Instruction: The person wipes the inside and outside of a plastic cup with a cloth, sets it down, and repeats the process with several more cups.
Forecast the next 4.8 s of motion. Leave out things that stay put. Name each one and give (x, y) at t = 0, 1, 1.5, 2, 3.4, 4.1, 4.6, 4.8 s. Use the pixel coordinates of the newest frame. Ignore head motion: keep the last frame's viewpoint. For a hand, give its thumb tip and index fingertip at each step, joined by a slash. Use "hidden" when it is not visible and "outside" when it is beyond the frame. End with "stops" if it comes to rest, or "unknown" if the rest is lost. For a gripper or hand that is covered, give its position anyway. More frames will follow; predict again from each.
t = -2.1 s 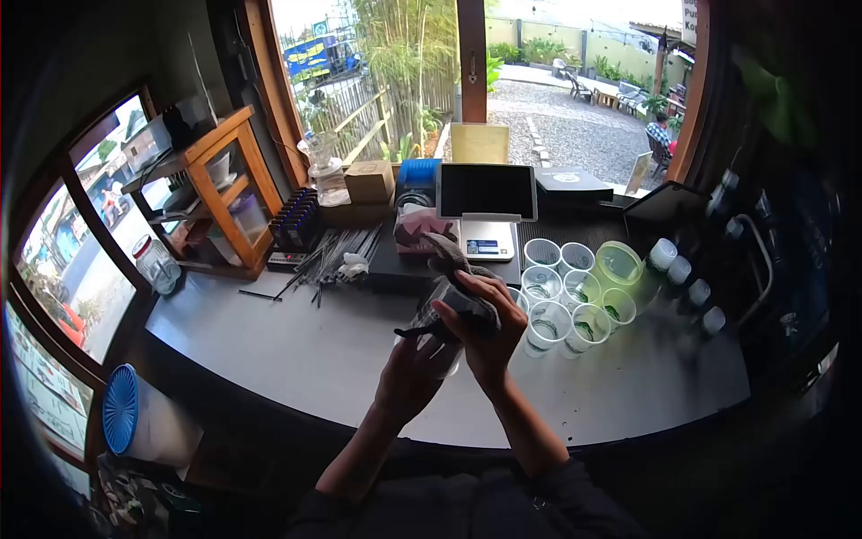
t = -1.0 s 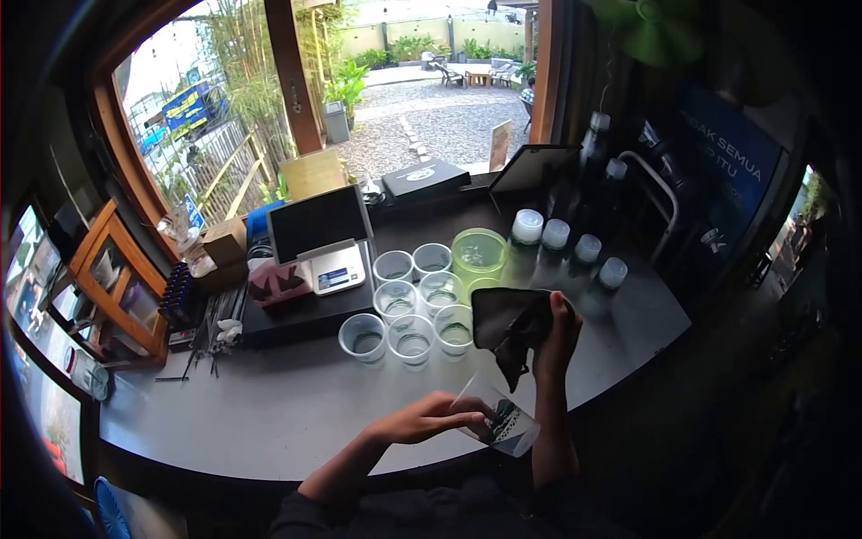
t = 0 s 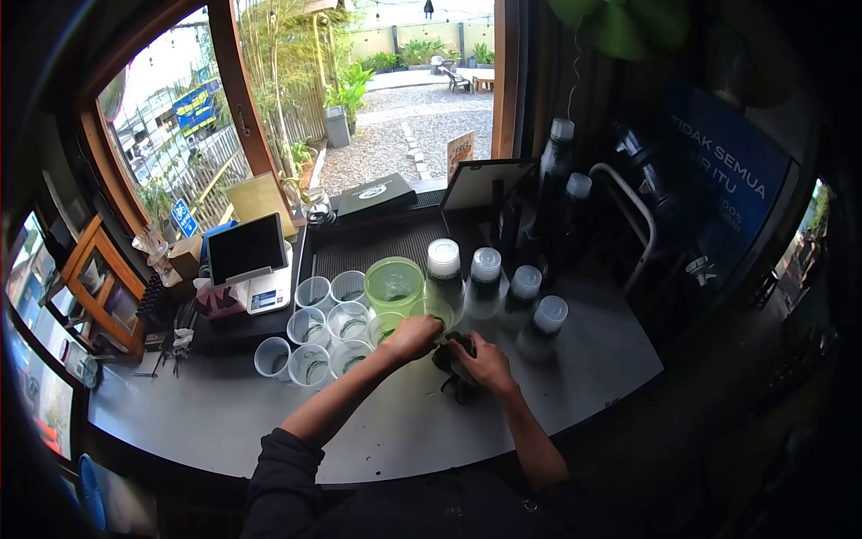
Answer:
dark grey cloth: (458, 367) (458, 372) (458, 372) (478, 364) (319, 443) (219, 448) (225, 450) (216, 394)
clear plastic cup with green logo: (443, 263) (445, 218) (415, 316) (411, 359) (290, 438) (219, 464) (204, 437) (211, 429)
left hand: (433, 342)/(429, 339) (420, 269)/(425, 279) (407, 297)/(419, 283) (398, 343)/(421, 333) (246, 413)/(296, 427) (178, 458)/(219, 452) (163, 424)/(207, 427) (175, 425)/(211, 419)
right hand: (455, 345)/(468, 343) (438, 222)/(458, 183) (453, 339)/(474, 323) (506, 345)/(496, 342) (319, 415)/(320, 406) (230, 435)/(224, 392) (233, 440)/(230, 418) (238, 404)/(249, 380)

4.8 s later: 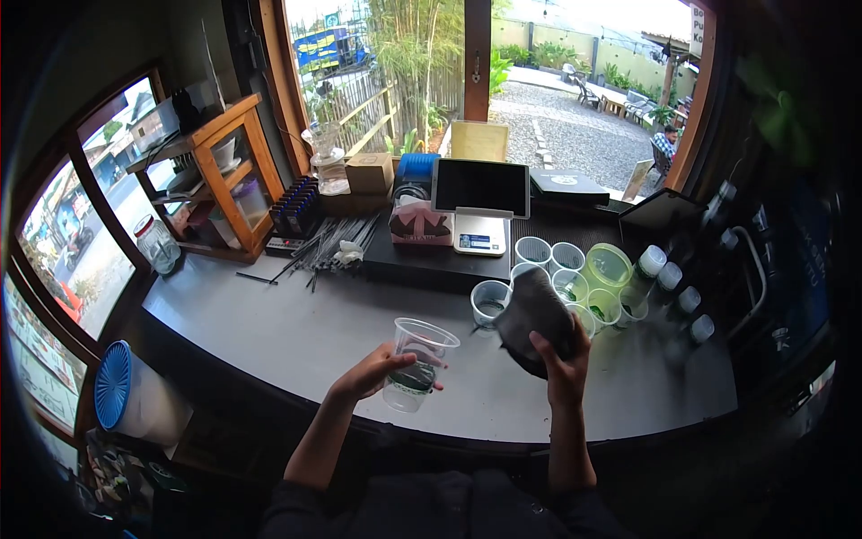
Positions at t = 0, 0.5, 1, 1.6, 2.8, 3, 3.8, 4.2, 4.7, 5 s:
dark grey cloth: (535, 321) (469, 382) (453, 402) (457, 388) (448, 382) (452, 376) (454, 371) (458, 377) (449, 367) (450, 357)
clear plastic cup with green logo: (419, 364) (442, 380) (420, 412) (428, 395) (435, 365) (412, 370) (430, 359) (431, 371) (435, 347) (437, 345)
left hand: (410, 353)/(436, 352) (459, 381)/(461, 358) (429, 403)/(451, 387) (433, 379)/(448, 365) (449, 393)/(419, 334) (379, 354)/(415, 336) (432, 398)/(422, 325) (407, 376)/(437, 361) (431, 385)/(426, 319) (433, 378)/(432, 338)
right hand: (534, 337)/(548, 313) (465, 383)/(482, 359) (447, 416)/(456, 387) (452, 385)/(467, 366) (453, 351)/(467, 348) (461, 361)/(462, 348) (469, 348)/(477, 346) (466, 363)/(475, 353) (455, 325)/(468, 324) (445, 305)/(464, 307)

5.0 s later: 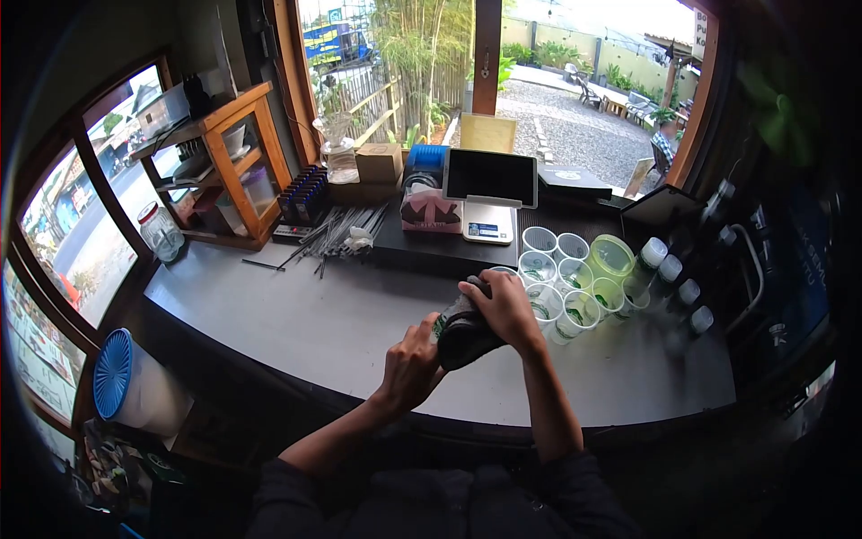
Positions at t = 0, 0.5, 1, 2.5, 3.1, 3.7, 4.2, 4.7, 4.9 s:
dark grey cloth: (467, 333) (467, 342) (507, 347) (466, 282) (437, 246) (473, 235) (515, 249) (472, 292) (475, 325)
clear plastic cup with green logo: (453, 323) (438, 333) (468, 344) (444, 252) (418, 253) (432, 267) (452, 267) (435, 266) (431, 268)
left hand: (448, 357)/(449, 316) (421, 331)/(442, 329) (457, 319)/(467, 288) (391, 275)/(440, 240) (354, 282)/(423, 247) (396, 252)/(441, 253) (442, 267)/(458, 255) (404, 273)/(432, 244) (401, 269)/(425, 247)
right hand: (462, 284)/(479, 288) (465, 319)/(473, 304) (531, 321)/(518, 313) (449, 347)/(435, 324) (414, 323)/(404, 298) (454, 229)/(467, 210) (495, 241)/(503, 220) (455, 307)/(475, 266) (474, 315)/(474, 293)

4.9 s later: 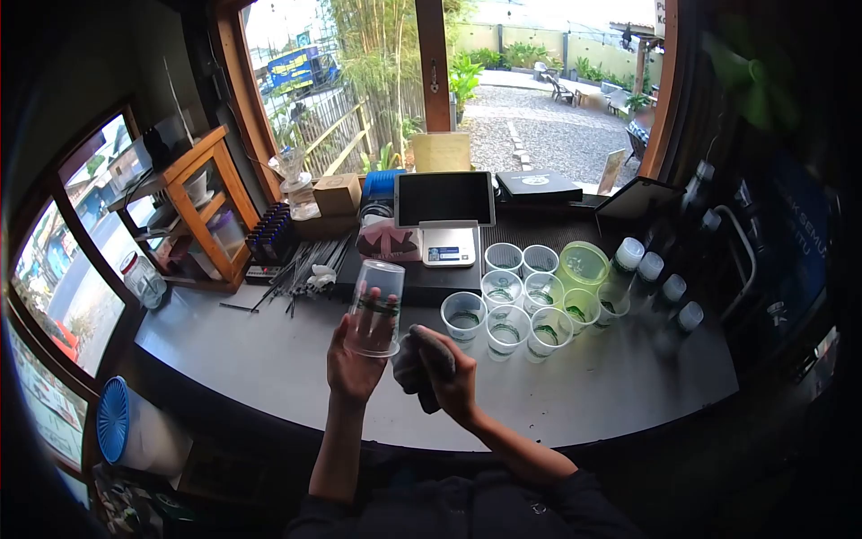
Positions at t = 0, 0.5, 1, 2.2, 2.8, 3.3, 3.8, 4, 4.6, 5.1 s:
dark grey cloth: (423, 364) (435, 375) (433, 369) (485, 362) (485, 362) (485, 362) (485, 362) (485, 362) (457, 368) (444, 339)
clear plastic cup with green logo: (376, 309) (402, 321) (422, 304) stops
clear plastic cup with green logo: (628, 257) (628, 257) (628, 257) (628, 257) (632, 248) (646, 226) (630, 278) (558, 290) (384, 339) (370, 351)
left hand: (341, 316)/(365, 289) (411, 340)/(409, 336) (429, 330)/(431, 312) (648, 268)/(641, 230) (643, 257)/(646, 232) (658, 225)/(646, 198) (637, 280)/(610, 263) (570, 268)/(547, 242) (361, 306)/(387, 307) (339, 322)/(374, 318)
right hand: (421, 354)/(420, 331) (439, 364)/(446, 350) (440, 353)/(451, 348) (628, 318)/(636, 304) (612, 304)/(624, 293) (625, 294)/(632, 284) (652, 277)/(664, 237) (563, 305)/(595, 246) (420, 376)/(436, 369) (480, 313)/(465, 307)

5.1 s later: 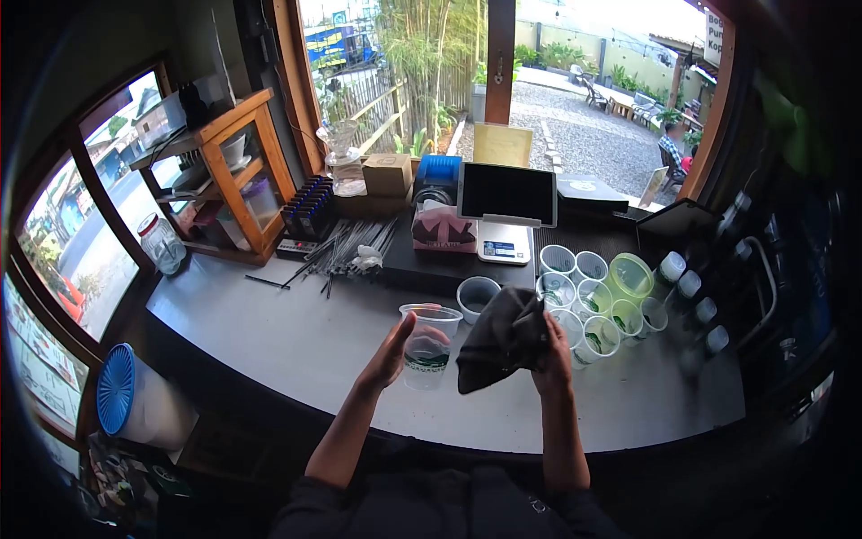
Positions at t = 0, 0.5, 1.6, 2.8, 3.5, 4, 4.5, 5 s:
dark grey cloth: (502, 338) (445, 376) (457, 349) (432, 355) (418, 360) (540, 327) (470, 332) (436, 359)
clear plastic cup with green logo: (428, 345) (434, 347) (439, 331) (397, 349) (411, 358) (420, 363) (435, 378) (431, 341)
left hand: (409, 313)/(437, 311) (429, 337)/(457, 330) (452, 381)/(437, 305) (343, 344)/(404, 311) (431, 381)/(420, 334) (399, 368)/(448, 349) (436, 388)/(429, 336) (400, 327)/(410, 299)
right hand: (548, 316)/(532, 308) (442, 369)/(464, 351) (466, 326)/(475, 323) (440, 341)/(449, 336) (428, 326)/(445, 339) (560, 323)/(555, 297) (471, 333)/(469, 323) (411, 374)/(454, 322)

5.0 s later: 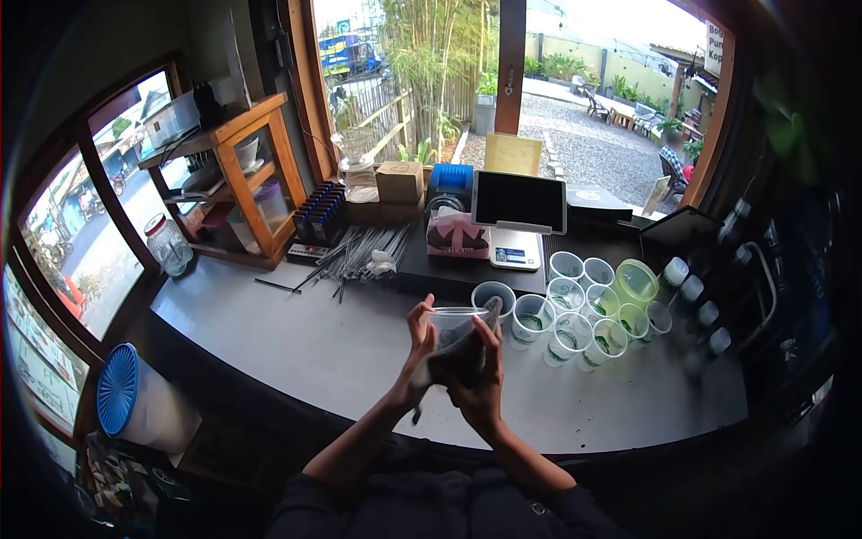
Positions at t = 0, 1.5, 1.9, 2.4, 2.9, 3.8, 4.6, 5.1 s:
dark grey cloth: (461, 356) (510, 282) (429, 342) (486, 330) (477, 364) (492, 364) stops
clear plastic cup with green logo: (455, 340) (451, 322) (439, 288) (437, 335) (447, 301) (460, 294) stops
clear plastic cup with green logo: (673, 276) (673, 276) (673, 276) (673, 276) (673, 276) (673, 276) (677, 271) (689, 260)
left hand: (424, 327)/(431, 301) (453, 340)/(463, 299) (395, 291)/(429, 270) (432, 334)/(440, 335) (458, 326)/(450, 321) (637, 318)/(638, 300) (686, 277)/(676, 255) (698, 259)/(690, 234)
right hand: (434, 372)/(477, 321) (493, 277)/(501, 258) (426, 346)/(421, 319) (486, 318)/(489, 306) (483, 353)/(495, 341) (625, 345)/(629, 330) (660, 326)/(673, 305) (663, 325)/(674, 307)

